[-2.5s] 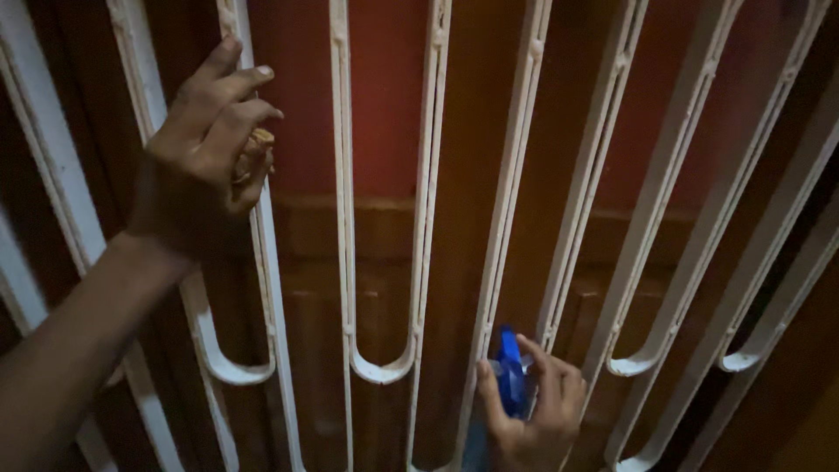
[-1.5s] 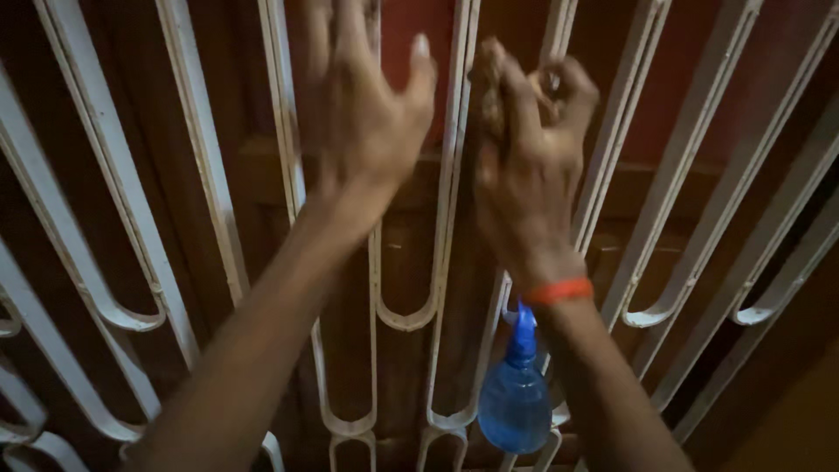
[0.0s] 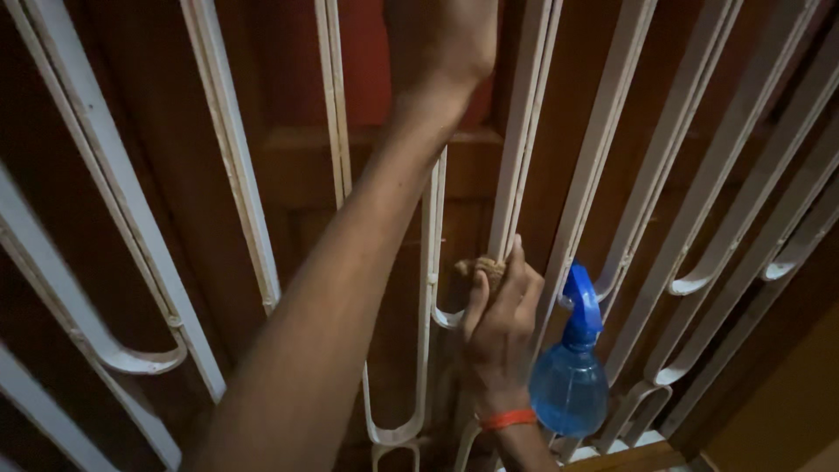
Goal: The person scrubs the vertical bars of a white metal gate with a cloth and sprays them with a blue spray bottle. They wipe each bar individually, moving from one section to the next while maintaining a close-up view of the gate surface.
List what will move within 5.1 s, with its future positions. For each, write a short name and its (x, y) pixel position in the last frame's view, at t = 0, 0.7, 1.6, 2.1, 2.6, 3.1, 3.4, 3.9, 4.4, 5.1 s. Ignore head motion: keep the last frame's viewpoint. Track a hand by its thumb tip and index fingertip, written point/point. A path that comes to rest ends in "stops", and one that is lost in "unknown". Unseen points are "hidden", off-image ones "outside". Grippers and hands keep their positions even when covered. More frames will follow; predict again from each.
small tan cloth: (485, 270) (534, 105) (489, 283) (495, 252) (535, 30) (523, 127) (505, 189) (492, 268) (493, 294) (517, 204)
left hand: outside outside/(462, 1) outside/(458, 18) outside outside outside/(466, 8) outside/(463, 16) outside outside outside/(470, 0)
right hand: (486, 275)/(518, 239) (507, 95)/(517, 104) (487, 277)/(518, 243) (483, 234)/(515, 201) (519, 28)/outside (507, 113)/(549, 81) (503, 180)/(546, 133) (484, 259)/(522, 226) (483, 289)/(515, 254) (501, 190)/(555, 139)

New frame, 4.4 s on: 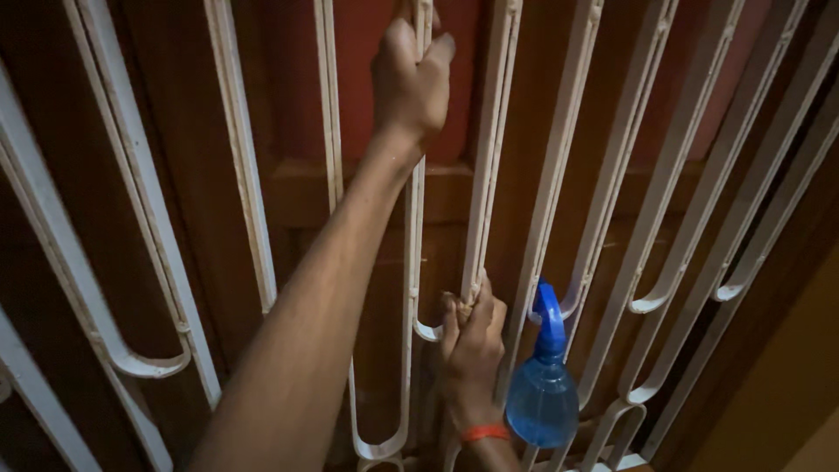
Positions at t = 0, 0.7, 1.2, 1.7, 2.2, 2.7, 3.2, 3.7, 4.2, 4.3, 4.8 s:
small tan cloth: (463, 309) (478, 227) (499, 113) (496, 142) (494, 175) (468, 266) (452, 319) (422, 326) (416, 281) (415, 272) (410, 227)
left hand: (443, 38)/(434, 44) (437, 49)/(434, 59) (437, 49)/(434, 76) (446, 51)/(438, 55) (452, 57)/(447, 55) (448, 50)/(435, 70) (431, 17)/(411, 72) (431, 0)/(409, 65) (423, 4)/(414, 63) outside/(415, 64) outside/(416, 59)
right hand: (454, 304)/(482, 272) (464, 216)/(506, 172) (475, 92)/(487, 107) (475, 138)/(481, 153) (485, 148)/(496, 131) (463, 253)/(487, 224) (447, 310)/(483, 279) (383, 307)/(428, 270) (394, 170)/(409, 150) (392, 161)/(407, 153) (401, 220)/(405, 201)

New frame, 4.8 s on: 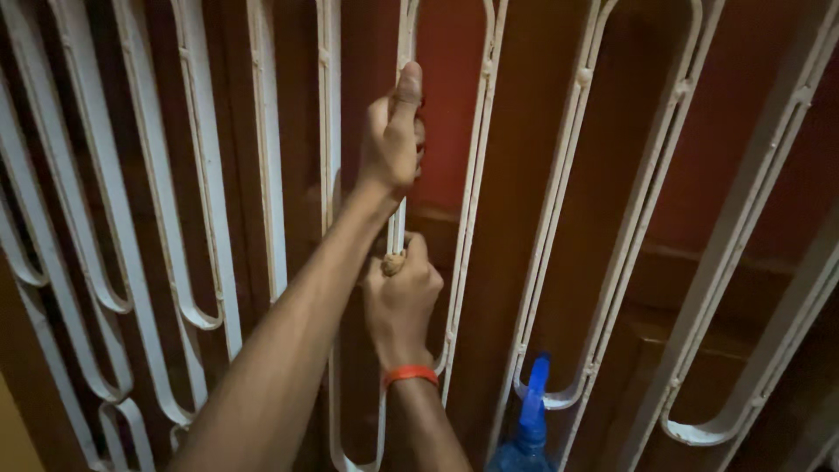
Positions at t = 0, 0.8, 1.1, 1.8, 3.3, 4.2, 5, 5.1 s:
small tan cloth: (392, 265) (381, 274) (388, 277) (408, 262) (435, 115) hidden (396, 326) (394, 322)
left hand: (407, 69)/(411, 122) (402, 84)/(423, 124) (431, 115)/(413, 112) (369, 59)/(379, 91) (359, 74)/(388, 100) (358, 73)/(380, 98) (377, 75)/(390, 117) (368, 80)/(390, 107)
right hand: (385, 256)/(393, 240) (371, 272)/(412, 226) (395, 263)/(412, 232) (366, 255)/(393, 220) (422, 93)/(438, 75) (389, 270)/(405, 246) (390, 324)/(397, 328) (386, 322)/(393, 332)

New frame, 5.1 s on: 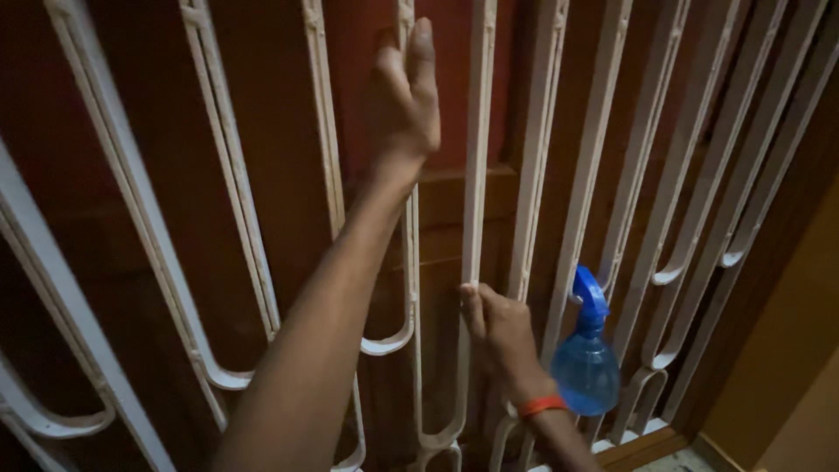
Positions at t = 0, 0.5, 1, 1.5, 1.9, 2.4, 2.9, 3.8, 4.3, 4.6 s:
small tan cloth: (468, 288) (523, 7) (479, 52) hidden hidden hidden hidden hidden hidden hidden
left hand: (421, 31)/(424, 63) (416, 23)/(425, 47) (420, 9)/(421, 18) (412, 21)/(419, 34) (417, 21)/(421, 50) (415, 30)/(413, 22) (415, 17)/(420, 43) (415, 28)/(427, 55) (416, 24)/(424, 54) (414, 20)/(423, 46)
right hand: (466, 290)/(466, 299) (475, 8)/outside (472, 43)/outside (457, 134)/(501, 89) (452, 219)/(494, 179) (448, 296)/(485, 258) (459, 227)/(497, 183) (462, 162)/(491, 109) (451, 233)/(483, 192) (448, 272)/(481, 236)

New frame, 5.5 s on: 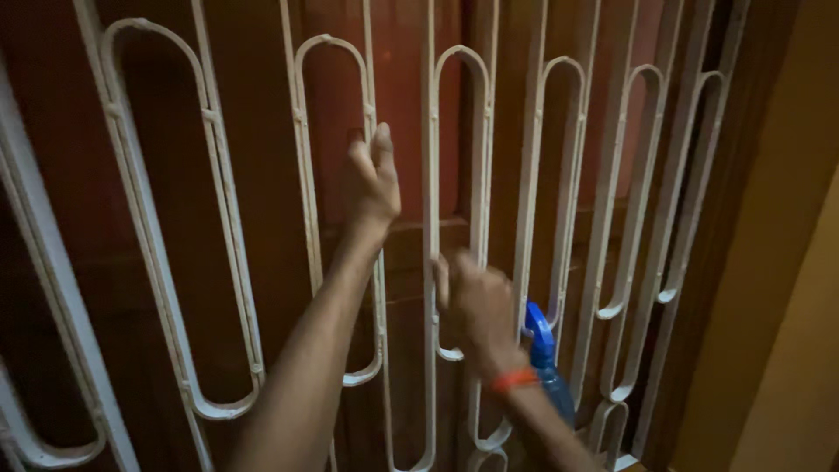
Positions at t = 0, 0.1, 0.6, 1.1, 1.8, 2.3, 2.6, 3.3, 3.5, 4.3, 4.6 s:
small tan cloth: hidden hidden (433, 161) (441, 180) (440, 202) (441, 199) (442, 204) (446, 194) (434, 197) (436, 121) (444, 110)
left hand: (383, 126)/(385, 140) (384, 131)/(388, 151) (388, 130)/(389, 144) (393, 128)/(390, 162) (394, 142)/(410, 164) (407, 149)/(401, 190) (410, 155)/(406, 168) (402, 164)/(396, 154) (400, 160)/(396, 155) (399, 156)/(397, 155) (399, 159)/(400, 163)
right hand: (438, 265)/(451, 275) (443, 186)/(449, 195) (425, 153)/(449, 126) (424, 172)/(429, 167) (428, 198)/(429, 190) (432, 194)/(433, 184) (432, 197)/(437, 191) (430, 190)/(434, 183) (426, 196)/(442, 167) (444, 126)/(459, 84) (434, 109)/(458, 79)

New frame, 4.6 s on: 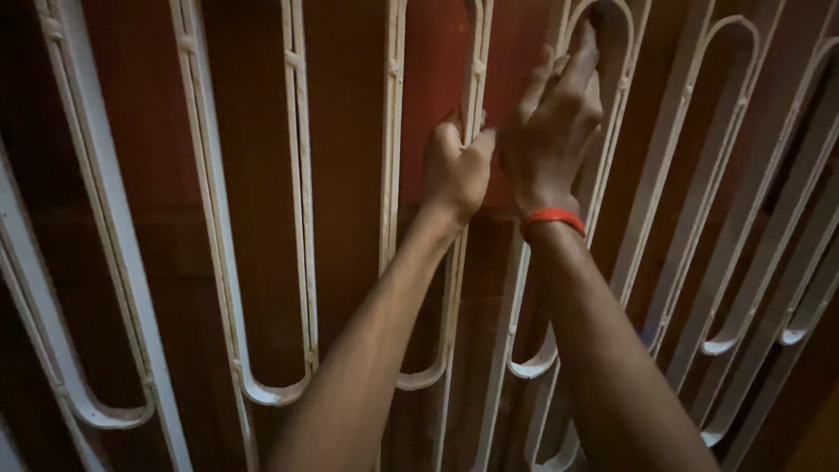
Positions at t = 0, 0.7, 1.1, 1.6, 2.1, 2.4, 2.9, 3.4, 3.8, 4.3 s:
small tan cloth: (557, 71) (537, 138) (533, 165) (522, 207) (516, 237) (504, 297) (522, 232) (544, 73) (515, 186) hidden
left hand: (490, 127)/(489, 132) (489, 128)/(485, 133) (488, 129)/(486, 130) (478, 146)/(475, 161) (479, 146)/(472, 168) (476, 143)/(466, 174) (472, 147)/(473, 153) (465, 143)/(467, 131) (461, 137)/(459, 142) (456, 112)/(449, 161)
right hand: (545, 68)/(585, 31) (529, 131)/(561, 94) (525, 160)/(557, 121) (511, 202)/(541, 166) (503, 232)/(534, 197) (491, 290)/(520, 261) (513, 194)/(535, 173) (530, 64)/(547, 41) (498, 183)/(532, 143) (483, 238)/(527, 188)

